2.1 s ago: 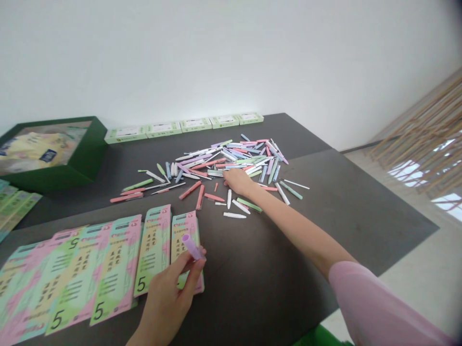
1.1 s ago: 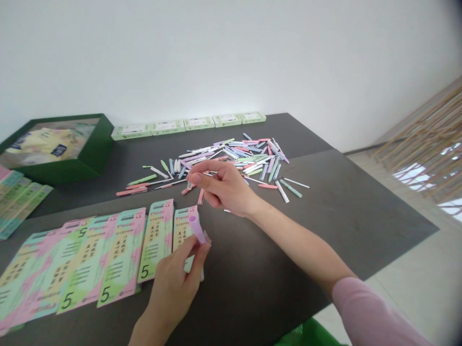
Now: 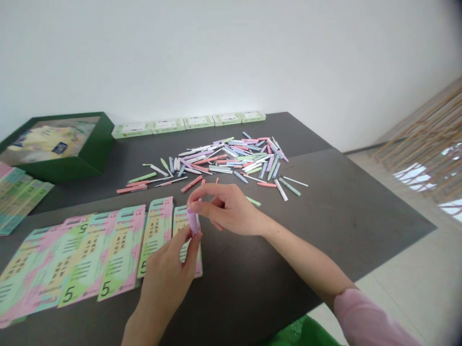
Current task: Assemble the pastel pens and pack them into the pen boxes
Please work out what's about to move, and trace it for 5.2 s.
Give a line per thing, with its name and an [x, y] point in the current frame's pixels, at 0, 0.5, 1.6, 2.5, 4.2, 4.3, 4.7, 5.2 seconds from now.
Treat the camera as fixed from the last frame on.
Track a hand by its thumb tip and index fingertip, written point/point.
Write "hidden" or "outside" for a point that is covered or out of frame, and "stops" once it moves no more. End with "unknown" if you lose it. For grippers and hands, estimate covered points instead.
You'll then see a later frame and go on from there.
purple pen barrel: [193, 221] [191, 217] [221, 213] [224, 199] [202, 225] [193, 224] [198, 222] [203, 226]
left hand: [198, 234]/[197, 233] [200, 234]/[199, 235] [176, 236]/[170, 222] [192, 230]/[182, 207] [199, 227]/[195, 224] [182, 226]/[181, 223] [195, 224]/[191, 222] [202, 226]/[201, 224]
right hand: [188, 209]/[188, 212] [185, 212]/[164, 191] [218, 219]/[219, 218] [237, 171]/[232, 192] unknown

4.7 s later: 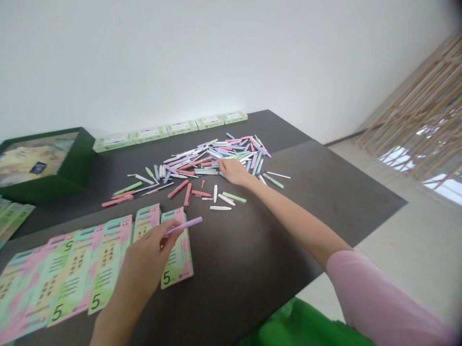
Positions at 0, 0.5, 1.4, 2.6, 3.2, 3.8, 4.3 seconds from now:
purple pen barrel: [184, 226] [190, 229] [203, 212] [133, 276] [162, 265] [163, 269] [157, 271]
left hand: [179, 228]/[178, 227] [188, 229]/[189, 228] [197, 217]/[196, 216] [151, 272]/[157, 268] [176, 267]/[176, 263] [170, 272]/[180, 269] [166, 275]/[176, 274]
right hand: [217, 162]/[218, 170] [215, 183]/[218, 177] [235, 201]/[235, 199] [220, 209]/[216, 202] [222, 194]/[224, 195] [201, 195]/[203, 195] [204, 201]/[200, 196]

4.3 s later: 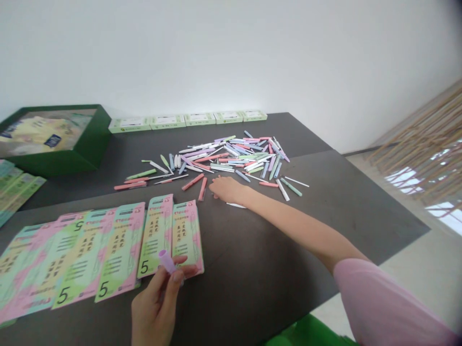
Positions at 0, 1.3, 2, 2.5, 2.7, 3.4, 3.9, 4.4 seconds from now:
purple pen barrel: [169, 264] [183, 243] [184, 251] [179, 246] [182, 248] [212, 213] [227, 196] [225, 218]
left hand: [180, 270]/[186, 269] [177, 260]/[179, 240] [183, 262]/[189, 252] [175, 258]/[191, 259] [179, 245]/[193, 242] [169, 241]/[158, 223] [177, 223]/[177, 199] [213, 222]/[215, 210]
right hand: [217, 196]/[213, 191] [224, 214]/[218, 225] [188, 237]/[201, 242] [140, 201]/[181, 219] [135, 253]/[180, 229] [221, 222]/[222, 218] [226, 161]/[236, 175] [211, 208]/[217, 211]

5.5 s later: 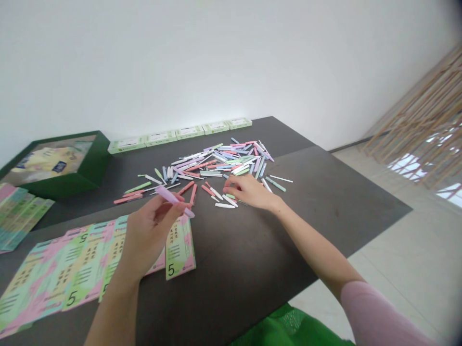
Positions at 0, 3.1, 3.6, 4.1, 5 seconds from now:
purple pen barrel: [174, 201] [196, 236] [203, 199] [204, 203] [204, 207]
right hand: [224, 191]/[226, 194] [180, 248]/[182, 241] [187, 192]/[197, 199] [165, 198]/[175, 202] [196, 201]/[202, 199]

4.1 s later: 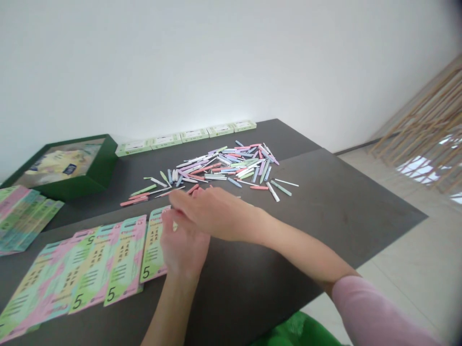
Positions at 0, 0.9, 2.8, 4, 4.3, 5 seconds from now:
purple pen barrel: [210, 208] [209, 211] hidden [192, 220] [193, 215] [209, 212]
left hand: [169, 208]/[190, 187] [209, 217]/[208, 228] [204, 228]/[203, 228] [203, 218]/[201, 215] [191, 219]/[189, 221] [208, 213]/[204, 215]
right hand: [172, 202]/[182, 207] [201, 205]/[207, 202] [191, 243]/[202, 244] [221, 221]/[225, 222] [234, 220]/[238, 221] [235, 217]/[234, 214]

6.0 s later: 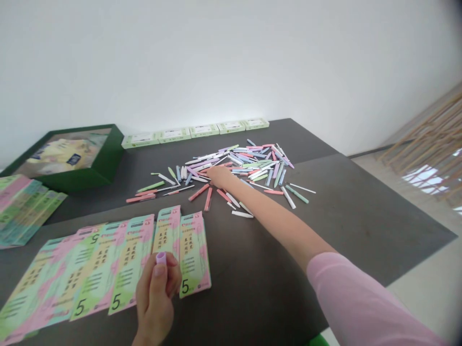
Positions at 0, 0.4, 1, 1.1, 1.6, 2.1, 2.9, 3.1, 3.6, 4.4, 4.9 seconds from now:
purple pen barrel: [161, 261] [155, 261] [162, 248] [174, 252] [187, 271] [183, 284] [191, 270] [191, 273] [192, 270] [182, 235] [189, 225]
white pen refill: hidden hidden [193, 224] [187, 239] [191, 252] [197, 273] hidden hidden [223, 270] [184, 186] [197, 180]
left hand: [160, 260]/[173, 270] [154, 262]/[169, 265] [178, 241]/[180, 237] [194, 246]/[192, 239] [200, 256]/[203, 257] [184, 266]/[197, 257] [211, 259]/[215, 258] [213, 264]/[215, 259] [216, 273]/[204, 287] [180, 212]/[198, 251] [189, 206]/[207, 237]

